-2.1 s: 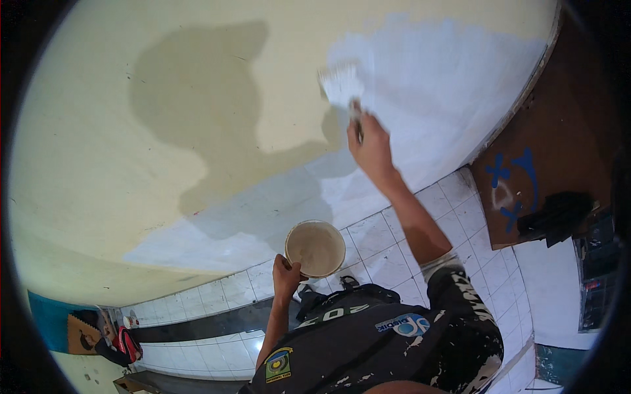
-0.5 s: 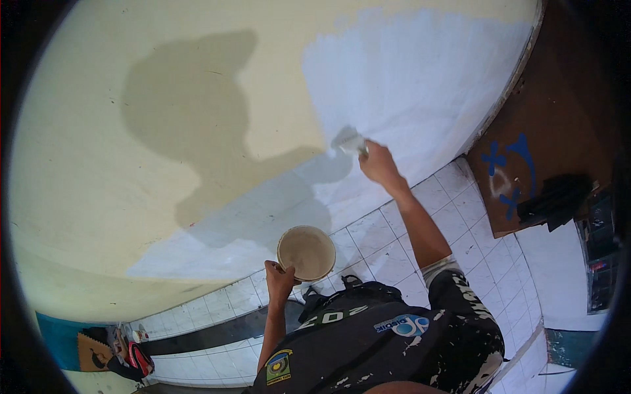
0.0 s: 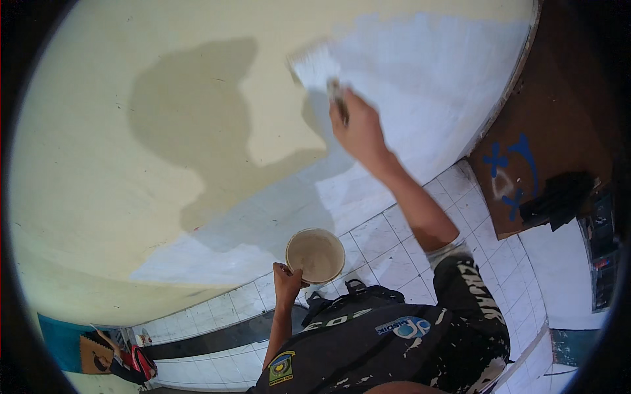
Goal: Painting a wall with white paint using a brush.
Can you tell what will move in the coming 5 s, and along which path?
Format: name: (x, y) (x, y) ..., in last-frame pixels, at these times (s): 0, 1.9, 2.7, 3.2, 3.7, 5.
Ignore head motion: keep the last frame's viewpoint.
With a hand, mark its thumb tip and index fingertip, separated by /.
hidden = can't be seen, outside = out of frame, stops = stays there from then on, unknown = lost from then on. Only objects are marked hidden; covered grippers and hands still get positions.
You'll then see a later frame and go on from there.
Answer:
wide paintbrush: (326, 83) (284, 53) (321, 145) (314, 120) (348, 124) (363, 333)
small paint bucket: (315, 256) (309, 272) (303, 269) (305, 267) (316, 295) (327, 343)
left hand: (299, 270)/(288, 268) (296, 287)/(285, 288) (289, 283)/(279, 282) (291, 283)/(280, 281) (300, 310)/(289, 308) (311, 351)/(300, 349)
right hand: (335, 109)/(337, 88) (296, 93)/(298, 78) (329, 150)/(331, 142) (319, 143)/(318, 125) (351, 141)/(353, 131) (374, 336)/(371, 335)

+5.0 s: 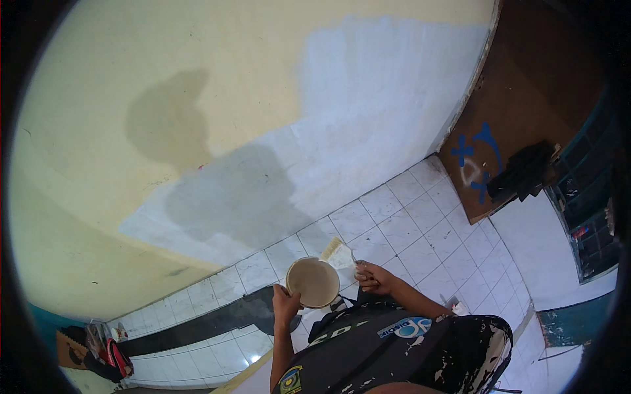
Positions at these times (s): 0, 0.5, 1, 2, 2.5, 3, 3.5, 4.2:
wide paintbrush: (348, 263) (377, 253) (420, 258) (421, 254) (411, 266) (412, 257) (381, 237) (318, 238)
small paint bucket: (313, 283) (336, 274) (390, 265) (427, 251) (431, 254) (416, 249) (346, 243) (288, 227)
left hand: (297, 291)/(286, 291) (322, 282)/(310, 283) (376, 272)/(365, 273) (413, 252)/(404, 250) (415, 257)/(406, 253) (400, 255)/(389, 254) (332, 259)/(321, 260) (273, 239)/(264, 238)
right hand: (359, 265)/(356, 266) (387, 255)/(383, 255) (430, 260)/(426, 258) (433, 255)/(424, 250) (420, 263)/(416, 262) (426, 253)/(422, 251) (398, 234)/(391, 238) (333, 237)/(330, 242)

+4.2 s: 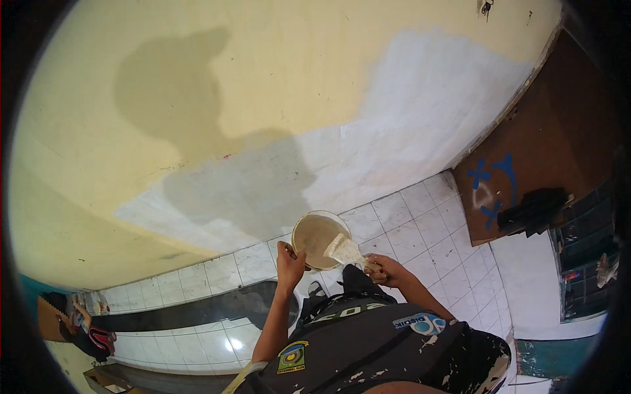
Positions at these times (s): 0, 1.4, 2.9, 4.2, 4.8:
wide paintbrush: (352, 256) (361, 94) (392, 29) (384, 78) (381, 34)
small paint bucket: (321, 240) (306, 242) (310, 227) (324, 221) (321, 222)
left hand: (302, 251)/(292, 250) (287, 254)/(277, 251) (295, 240)/(284, 238) (308, 233)/(298, 230) (305, 235)/(295, 233)
right hand: (369, 258)/(364, 262) (367, 117)/(368, 99) (398, 49)/(397, 45) (382, 100)/(386, 82) (390, 53)/(389, 51)

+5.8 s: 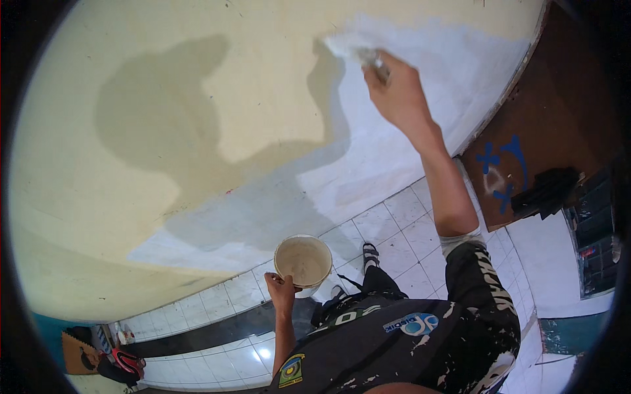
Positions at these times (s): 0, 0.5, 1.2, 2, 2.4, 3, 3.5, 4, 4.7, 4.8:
wide paintbrush: (360, 52) (349, 161) (350, 38) (349, 77) (359, 100) (368, 88) (361, 121) (371, 207) (423, 284) (428, 291)
small paint bucket: (303, 262) (308, 258) (307, 263) (308, 263) (310, 259) (304, 263) (313, 263) (322, 281) (377, 304) (388, 307)
left hand: (289, 275)/(280, 274) (294, 273)/(284, 272) (290, 277)/(282, 276) (292, 276)/(283, 274) (294, 273)/(285, 272) (289, 276)/(280, 275) (296, 278)/(287, 276) (305, 293)/(296, 292) (361, 319)/(350, 318) (371, 322)/(360, 321)
right hand: (367, 74)/(368, 65) (354, 175)/(354, 163) (359, 67)/(359, 46) (360, 90)/(358, 81) (362, 122)/(366, 102) (378, 96)/(380, 82) (362, 141)/(365, 124) (374, 216)/(375, 213) (433, 289)/(429, 285) (441, 295)/(435, 291)

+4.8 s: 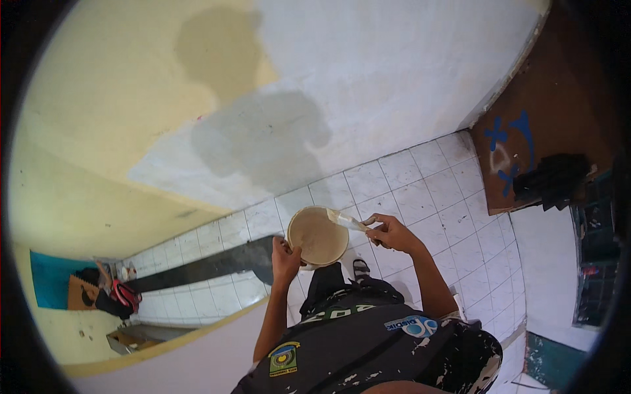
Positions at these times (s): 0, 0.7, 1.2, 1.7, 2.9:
wide paintbrush: (354, 225) (368, 242) (363, 243) (358, 244) (272, 178)
small paint bucket: (317, 236) (371, 241) (378, 245) (363, 240) (252, 183)
left hand: (296, 246)/(286, 242) (349, 243)/(338, 232) (358, 244)/(347, 235) (339, 242)/(329, 235) (235, 195)/(229, 193)
right hand: (367, 233)/(365, 229) (379, 249)/(376, 246) (370, 249)/(370, 247) (374, 245)/(373, 240) (282, 186)/(278, 187)

